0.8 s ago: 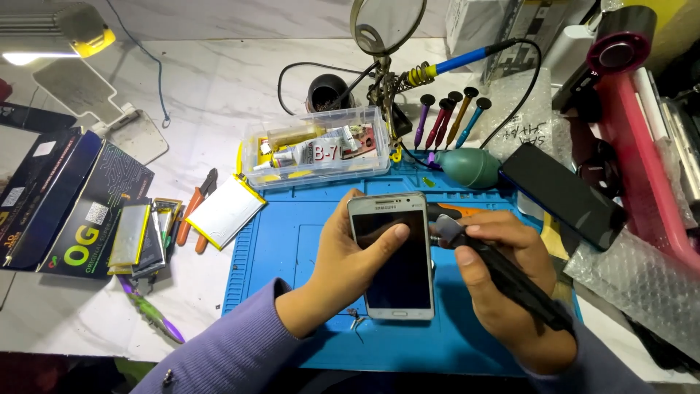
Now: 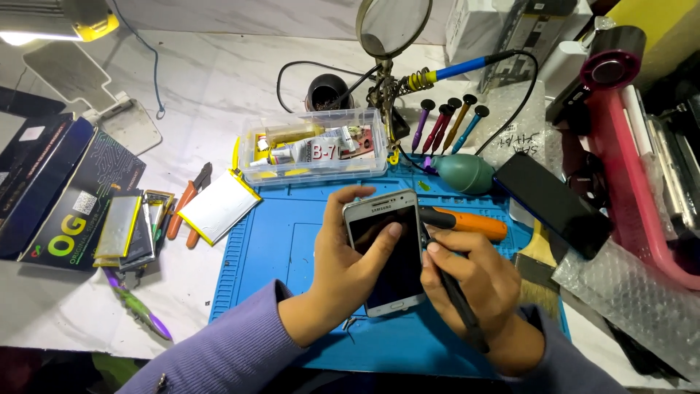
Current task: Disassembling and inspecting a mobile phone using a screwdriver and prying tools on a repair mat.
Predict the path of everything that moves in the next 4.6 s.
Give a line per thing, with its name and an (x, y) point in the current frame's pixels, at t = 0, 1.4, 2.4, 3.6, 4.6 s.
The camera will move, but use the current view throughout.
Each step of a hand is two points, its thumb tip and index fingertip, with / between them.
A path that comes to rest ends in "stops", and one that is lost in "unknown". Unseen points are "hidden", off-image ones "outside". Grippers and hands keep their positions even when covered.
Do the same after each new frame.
white Samsung smartphone: (387, 254) (385, 254) (387, 255) (375, 242) (366, 228)
black-handled prying blade tool: (454, 293) (462, 282) (496, 252) (464, 255) (461, 259)
left hand: (396, 229)/(372, 207) (393, 235)/(378, 211) (394, 230)/(380, 206) (379, 205)/(373, 180) (322, 177)/(385, 182)
right hand: (425, 256)/(432, 254) (429, 248)/(437, 244) (448, 233)/(458, 231) (431, 241)/(437, 228) (428, 242)/(432, 226)

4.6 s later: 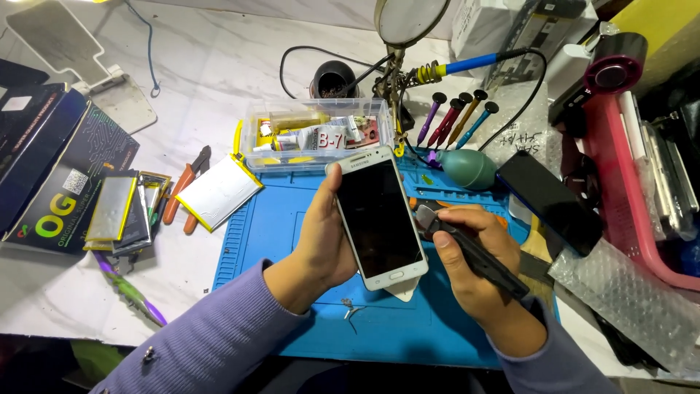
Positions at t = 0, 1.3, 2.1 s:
white Samsung smartphone: (378, 218) (363, 214) (368, 217)
black-handled prying blade tool: (472, 252) (456, 271) (469, 256)
left hand: (337, 165)/(398, 172) (318, 183)/(392, 173) (315, 176)/(393, 175)
right hand: (440, 234)/(444, 218) (419, 247)/(428, 229) (429, 237)/(430, 224)

